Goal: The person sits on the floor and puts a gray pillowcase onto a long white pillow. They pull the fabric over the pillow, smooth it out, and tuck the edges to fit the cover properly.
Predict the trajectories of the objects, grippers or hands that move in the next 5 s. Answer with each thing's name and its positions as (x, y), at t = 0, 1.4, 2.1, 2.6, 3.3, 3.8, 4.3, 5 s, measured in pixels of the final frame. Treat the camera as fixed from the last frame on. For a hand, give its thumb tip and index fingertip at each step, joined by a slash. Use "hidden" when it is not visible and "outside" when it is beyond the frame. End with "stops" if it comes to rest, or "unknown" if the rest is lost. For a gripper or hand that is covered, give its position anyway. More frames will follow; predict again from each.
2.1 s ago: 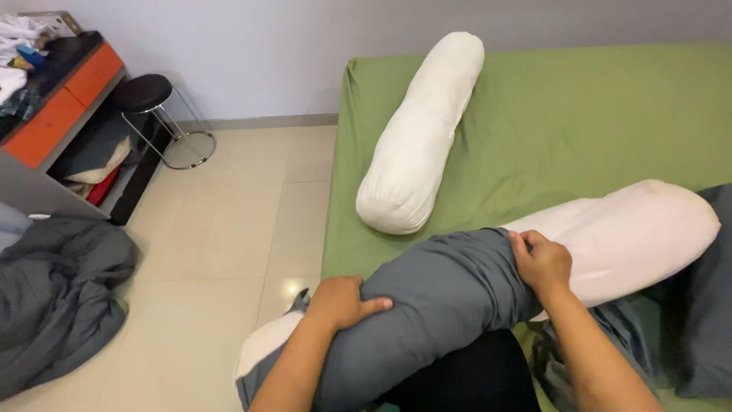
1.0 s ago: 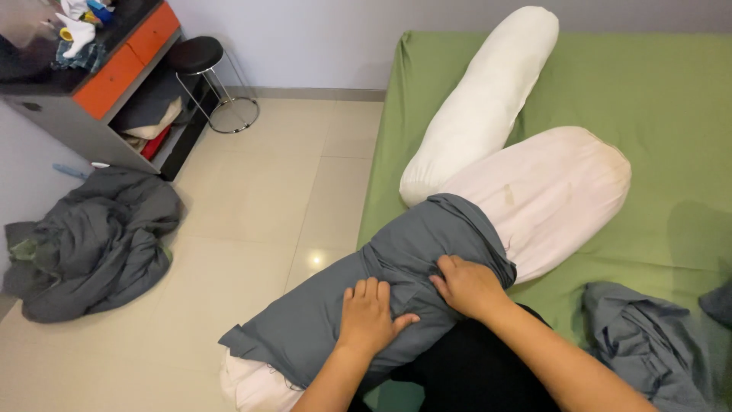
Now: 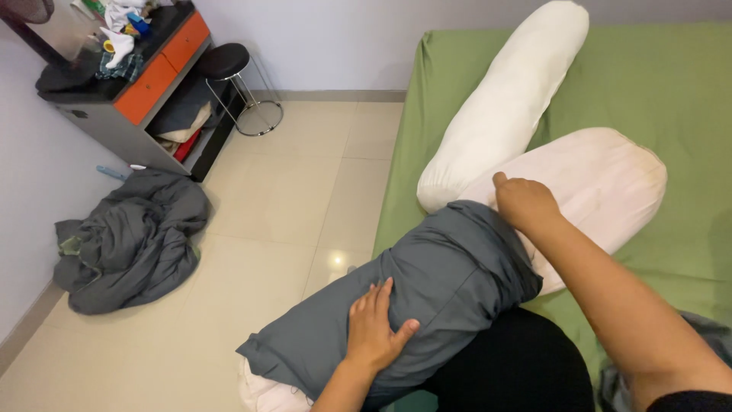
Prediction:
long pinkish-white stained bolster pillow: (469, 252) (452, 250) (455, 252) (432, 265) (478, 273) (445, 295) (420, 285) (432, 310)
gray bolster pillowcase: (395, 303) (369, 298) (363, 284) (352, 295) (377, 303) (323, 343) (319, 343) (375, 349)
left hand: (417, 322)/(387, 281) (418, 337)/(402, 273) (322, 274)/(321, 260) (329, 293)/(331, 275) (336, 326)/(341, 282) (326, 306)/(323, 281) (333, 300)/(310, 296) (347, 389)/(312, 387)
right hand: (504, 196)/(506, 188) (478, 250)/(489, 245) (492, 216)/(508, 214) (473, 292)/(497, 289) (518, 252)/(504, 247) (441, 248)/(450, 232) (419, 282)/(424, 268) (488, 188)/(491, 180)

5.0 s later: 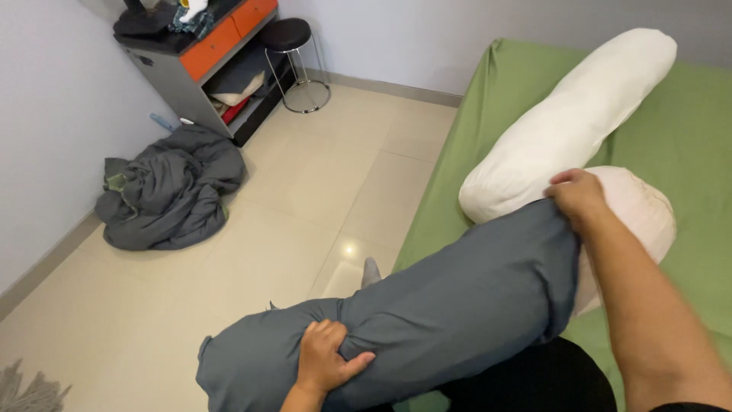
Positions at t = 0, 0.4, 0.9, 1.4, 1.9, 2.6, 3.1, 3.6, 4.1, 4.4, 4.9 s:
long pinkish-white stained bolster pillow: (469, 298) (502, 262) (483, 293) (429, 289) (389, 317) (389, 309) (389, 303) (392, 312) (412, 287) (431, 268) (447, 293)
gray bolster pillowcase: (406, 323) (410, 273) (368, 248) (332, 234) (319, 227) (344, 252) (331, 233) (350, 255) (369, 228) (346, 225) (350, 247)
left hand: (375, 352)/(343, 343) (320, 282)/(293, 276) (424, 279)/(420, 248) (373, 302)/(377, 275) (348, 235)/(349, 233) (329, 312)/(331, 297) (354, 273)/(351, 269) (329, 323)/(329, 306) (363, 316)/(348, 281) (378, 253)/(370, 226) (399, 289)/(402, 271)
right hand: (545, 192)/(550, 184) (662, 212)/(645, 213) (392, 342)/(394, 339) (458, 260)/(452, 226) (404, 325)/(386, 316) (444, 296)/(444, 280) (406, 264)/(404, 247) (457, 293)/(456, 287) (480, 353)/(479, 337) (502, 335)/(501, 320) (570, 251)/(556, 230)

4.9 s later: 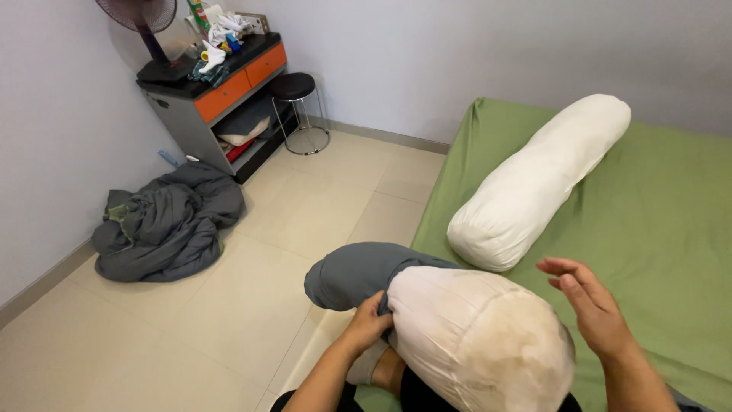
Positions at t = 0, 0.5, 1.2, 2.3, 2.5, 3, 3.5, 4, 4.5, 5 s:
long pinkish-white stained bolster pillow: (446, 320) (406, 325) (419, 330) (373, 265) (365, 263) (345, 264) (343, 268) (339, 297) (353, 344) (347, 365)
gray bolster pillowcase: (357, 272) (379, 256) (389, 277) (336, 330) (346, 337) (345, 335) (338, 346) (339, 310) (340, 281) (350, 300)
left hand: (401, 315)/(404, 297) (403, 299)/(404, 292) (349, 315)/(354, 306) (320, 277)/(321, 267) (326, 294)/(327, 282) (306, 306)/(308, 301) (299, 323)/(297, 316) (293, 269)/(292, 267) (327, 290)/(330, 290) (319, 329)/(325, 315)
right hand: (557, 281)/(544, 264) (428, 308)/(441, 298) (472, 300)/(472, 282) (410, 253)/(401, 250) (416, 243)/(402, 237) (374, 311)/(388, 286) (383, 324)/(379, 308) (385, 371)/(379, 356) (355, 343)/(351, 315) (348, 345)/(346, 350)

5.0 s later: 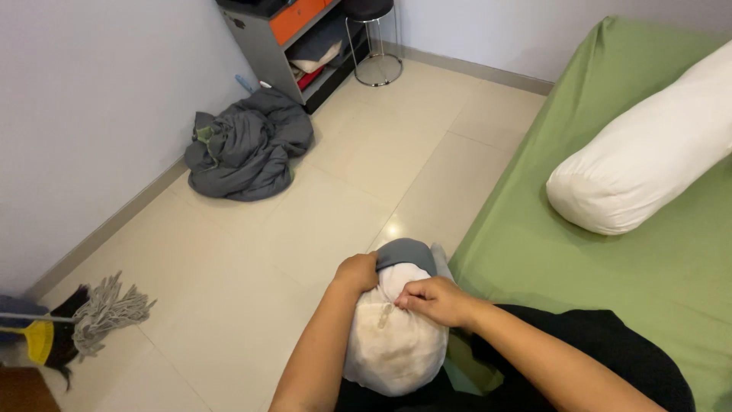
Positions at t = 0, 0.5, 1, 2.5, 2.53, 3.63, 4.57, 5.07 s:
long pinkish-white stained bolster pillow: (398, 320) (401, 322) (398, 294) (399, 262) (396, 263) (355, 270) (385, 287) (375, 295)
gray bolster pillowcase: (404, 254) (399, 258) (398, 236) (349, 265) (345, 267) (358, 317) (392, 334) (356, 264)
left hand: (371, 279)/(377, 266) (367, 275)/(367, 275) (365, 244)/(366, 249) (355, 299)/(357, 289) (349, 296)/(352, 288) (378, 293)/(388, 253) (339, 267)/(336, 255) unknown
right hand: (402, 304)/(399, 307) (448, 270)/(450, 255) (404, 308)/(402, 261) (382, 298)/(366, 276) (383, 302)/(368, 282) (400, 309)/(397, 301) (416, 262)/(425, 246) (381, 252)/(385, 259)

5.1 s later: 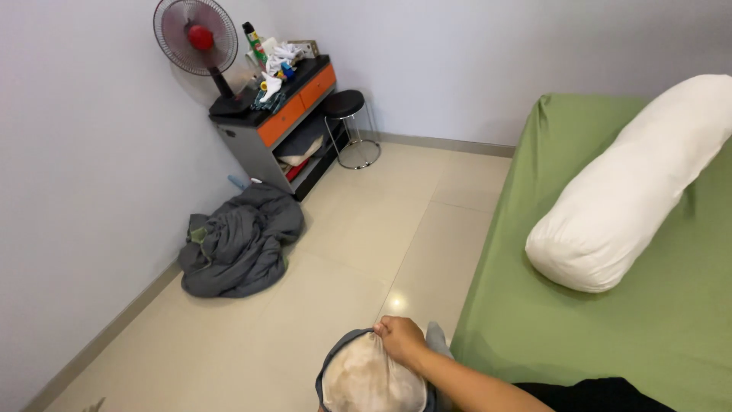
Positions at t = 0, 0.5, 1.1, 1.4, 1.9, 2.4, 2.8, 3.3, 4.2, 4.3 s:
long pinkish-white stained bolster pillow: (372, 375) (461, 281) outside outside outside stops
gray bolster pillowcase: (349, 343) (452, 252) outside outside outside outside hidden hidden hidden hidden
gray bolster pillowcase: hidden outside outside outside outside (545, 384) outside (417, 410) (444, 380) (445, 381)
right hand: (373, 327)/(379, 334) (466, 297)/(497, 308) outside outside outside (515, 351)/(518, 308) (501, 353)/(502, 340) outside/(444, 362) (606, 310)/(602, 306) (608, 313)/(602, 304)

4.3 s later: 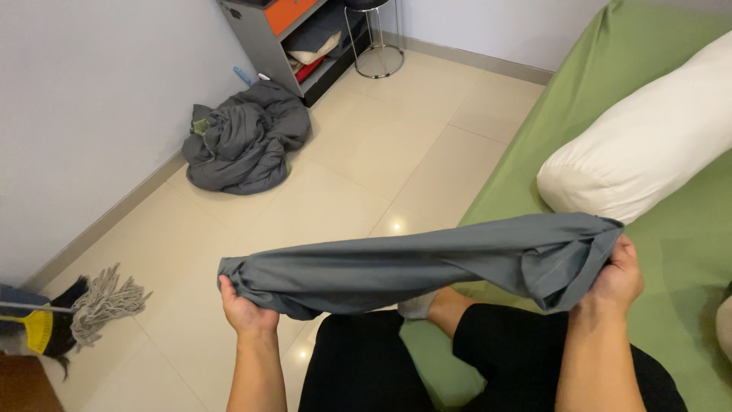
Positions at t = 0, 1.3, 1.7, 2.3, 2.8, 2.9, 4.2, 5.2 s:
gray bolster pillowcase: (423, 265) (420, 257) (453, 253) (451, 263) (452, 256) (450, 265) (449, 288) (421, 280)
left hand: (222, 277)/(243, 256) (288, 251)/(284, 235) (403, 285)/(410, 272) (396, 273)/(405, 275) (414, 290)/(426, 285) (394, 272)/(415, 265) (414, 304)/(414, 288) (381, 280)/(358, 248)
right hand: (609, 237)/(606, 228) (543, 234)/(550, 223) (435, 301)/(437, 270) (470, 269)/(463, 264) (457, 277)/(456, 268) (439, 302)/(447, 265) (465, 281)/(455, 262) (458, 279)/(456, 262)

